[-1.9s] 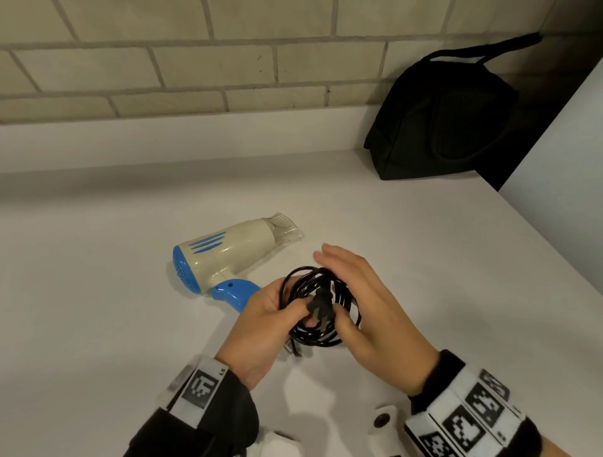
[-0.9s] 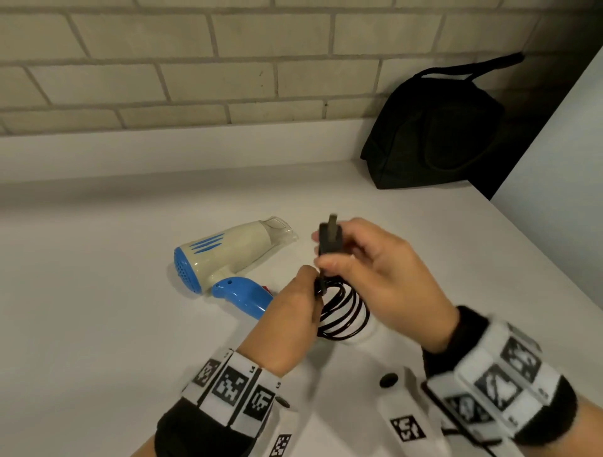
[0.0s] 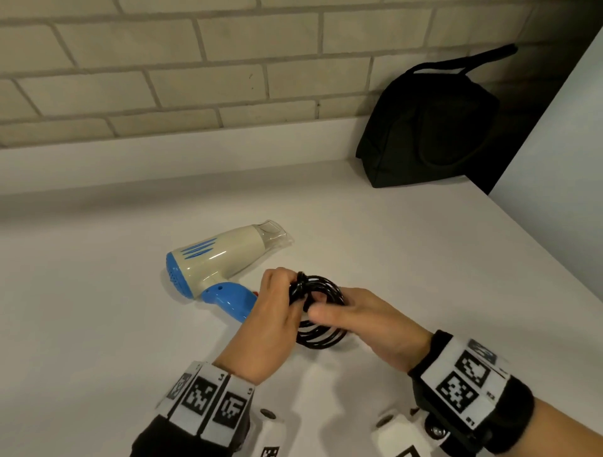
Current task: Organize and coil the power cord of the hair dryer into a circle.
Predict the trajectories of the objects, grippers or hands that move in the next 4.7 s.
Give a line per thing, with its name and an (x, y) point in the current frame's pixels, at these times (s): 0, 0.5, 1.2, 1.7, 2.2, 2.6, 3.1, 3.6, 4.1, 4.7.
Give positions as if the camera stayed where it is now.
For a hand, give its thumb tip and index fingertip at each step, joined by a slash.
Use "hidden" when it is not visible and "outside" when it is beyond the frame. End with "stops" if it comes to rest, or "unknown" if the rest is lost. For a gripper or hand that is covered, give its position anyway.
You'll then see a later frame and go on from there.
coiled black power cord: (318, 311) (312, 303) (304, 299) (314, 308) (315, 304) (311, 305) (331, 298) (316, 300) (318, 303) (299, 297)
left hand: (302, 291)/(308, 290) (311, 286)/(310, 292) (304, 289)/(318, 310) (318, 285)/(320, 243) (318, 284)/(321, 267) (313, 274)/(325, 270) (326, 280)/(333, 254) (329, 292)/(320, 258) (316, 288)/(323, 264) (295, 278)/(290, 257)
right hand: (304, 303)/(298, 317) (307, 310)/(306, 297) (297, 302)/(289, 279) (324, 294)/(318, 283) (343, 273)/(333, 272) (311, 310)/(314, 306) (338, 241)/(327, 230) (310, 255)/(305, 274) (307, 307)/(309, 279) (297, 304)/(302, 296)

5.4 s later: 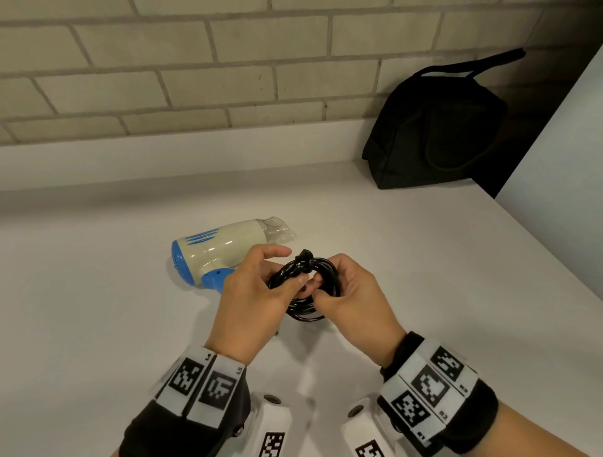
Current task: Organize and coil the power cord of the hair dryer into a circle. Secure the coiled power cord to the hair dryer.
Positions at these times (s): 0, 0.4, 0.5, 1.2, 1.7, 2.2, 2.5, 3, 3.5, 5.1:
cream and blue hair dryer: (223, 248) (223, 248) (223, 248) (223, 248) (223, 248) (223, 248) (223, 248) (223, 248) (223, 248) (239, 252)
coiled black power cord: (305, 286) (308, 285) (311, 292) (307, 297) (303, 281) (302, 277) (292, 279) (301, 285) (301, 293) (256, 324)
left hand: (308, 273)/(296, 250) (308, 269)/(282, 257) (312, 275)/(295, 267) (313, 267)/(322, 259) (296, 245)/(309, 249) (299, 283)/(289, 238) (283, 301)/(254, 242) (298, 252)/(307, 236) (308, 273)/(298, 253) (237, 288)/(228, 267)
right hand: (309, 290)/(313, 282) (306, 292)/(310, 273) (301, 301)/(311, 277) (293, 304)/(302, 308) (302, 273)/(311, 268) (302, 263)/(317, 255) (312, 244)/(321, 249) (302, 261)/(316, 256) (342, 240)/(324, 252) (252, 295)/(255, 283)

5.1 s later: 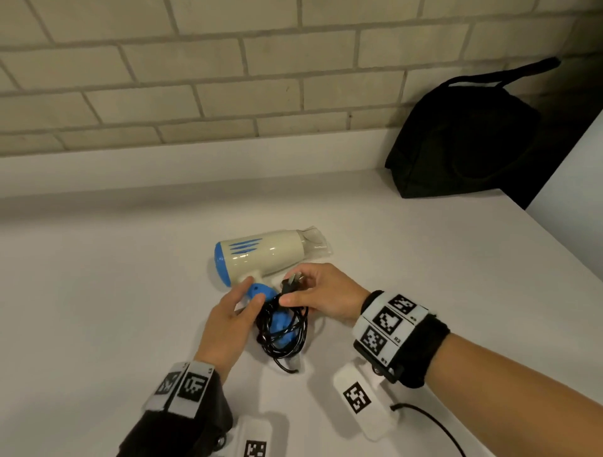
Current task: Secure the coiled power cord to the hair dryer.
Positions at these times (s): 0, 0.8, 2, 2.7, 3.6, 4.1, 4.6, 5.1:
cream and blue hair dryer: (264, 256) (309, 239) (306, 245) stops
coiled black power cord: (282, 327) (324, 313) hidden (356, 320) stops
black zippered bag with handles: (463, 139) (463, 139) (499, 223) (474, 278) (471, 252) (488, 263) (482, 268) (507, 260)
left hand: (262, 291)/(254, 271) (319, 293)/(301, 257) (364, 311)/(366, 275) (441, 329)/(509, 289) (572, 270)/(593, 265) (556, 211)/(566, 182) (559, 207)/(545, 206) (397, 207)/(403, 214)
right hand: (277, 299)/(281, 287) (436, 201)/(428, 190) (491, 274)/(473, 246) (558, 270)/(544, 264) (596, 193)/outside (549, 185)/(580, 218) (546, 230)/(557, 223) outside

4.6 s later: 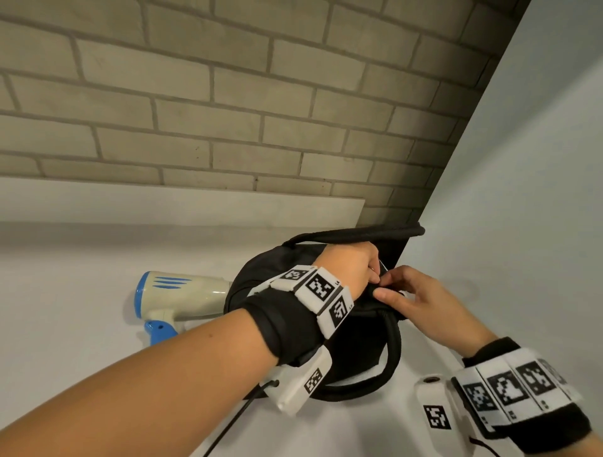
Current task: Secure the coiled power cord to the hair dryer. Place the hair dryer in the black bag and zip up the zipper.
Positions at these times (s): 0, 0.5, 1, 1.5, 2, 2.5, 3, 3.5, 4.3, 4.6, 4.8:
cream and blue hair dryer: (183, 297) (183, 297) (183, 297) (183, 297) (183, 297) (177, 291) (174, 293) (150, 275) (450, 128) (424, 172) (316, 197)
coiled black power cord: (201, 375) (201, 375) (201, 375) (200, 380) (142, 365) (149, 359) (145, 356) (140, 356) (405, 281) (417, 301) (357, 301)
black zippered bag with handles: (330, 320) (344, 313) (333, 313) (324, 309) (324, 309) (324, 309) (324, 309) (324, 309) (324, 309) (334, 323) (321, 335)
left hand: (378, 271)/(375, 270) (267, 265)/(273, 272) (246, 314)/(255, 312) (215, 366)/(191, 370) (142, 354)/(148, 371) (146, 343)/(140, 329) (143, 347)/(162, 343) (140, 350)/(153, 327) (300, 284)/(314, 291) (326, 322)/(330, 258) (312, 331)/(315, 285)
right hand: (372, 289)/(377, 284) (411, 262)/(406, 270) (407, 266)/(399, 270) (352, 361)/(336, 358) (151, 373)/(150, 350) (160, 359)/(160, 339) (144, 339)/(140, 338) (149, 320)/(144, 313) (426, 277)/(391, 228) (405, 316)/(397, 244) (326, 310)/(313, 244)

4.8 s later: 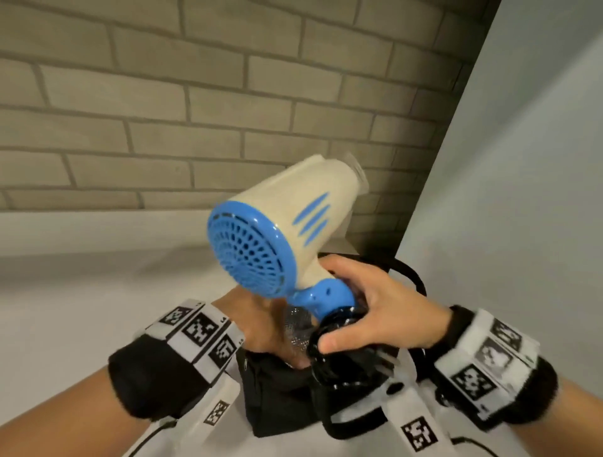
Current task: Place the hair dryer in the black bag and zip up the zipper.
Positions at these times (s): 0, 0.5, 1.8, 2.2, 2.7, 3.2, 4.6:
cream and blue hair dryer: (297, 226) (359, 185) (272, 335) (273, 330) (267, 323) (267, 323) hidden
coiled black power cord: (345, 349) (322, 264) (314, 397) hidden hidden hidden hidden
black zippered bag with handles: (316, 363) (308, 344) (298, 377) (296, 360) (296, 345) stops
left hand: (305, 361)/(307, 308) (282, 394)/(311, 268) (251, 340)/(289, 274) (241, 291)/(272, 262) (225, 282)/(252, 265) (263, 260)/(255, 249) (194, 316)/(221, 316)
right hand: (315, 348)/(298, 275) (303, 274)/(300, 231) (317, 405)/(285, 354) (297, 391)/(286, 357) (363, 359)/(351, 354) (325, 300)/(304, 293) (401, 306)/(350, 299)

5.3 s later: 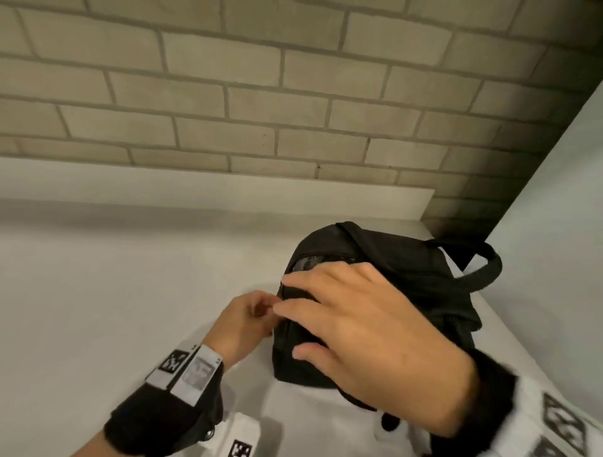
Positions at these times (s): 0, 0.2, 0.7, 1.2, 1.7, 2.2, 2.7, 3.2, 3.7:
black zippered bag with handles: (377, 302) (374, 300) (366, 299) (366, 300) (374, 300) (359, 302) (367, 297) (351, 294) (349, 299)
left hand: (281, 311)/(288, 308) (282, 310)/(284, 318) (271, 289)/(261, 269) (283, 266)/(274, 256) (294, 291)/(296, 288) (282, 304)/(280, 308) (394, 313)/(394, 299) (366, 261)/(360, 263) (367, 271)/(367, 272)
right hand: (301, 344)/(283, 319) (297, 332)/(290, 300) (273, 302)/(278, 298) (283, 295)/(294, 286) (291, 291)/(310, 283) (427, 226)/(441, 239) (433, 233)/(429, 247) (434, 271)/(436, 281) (426, 314)/(415, 317)

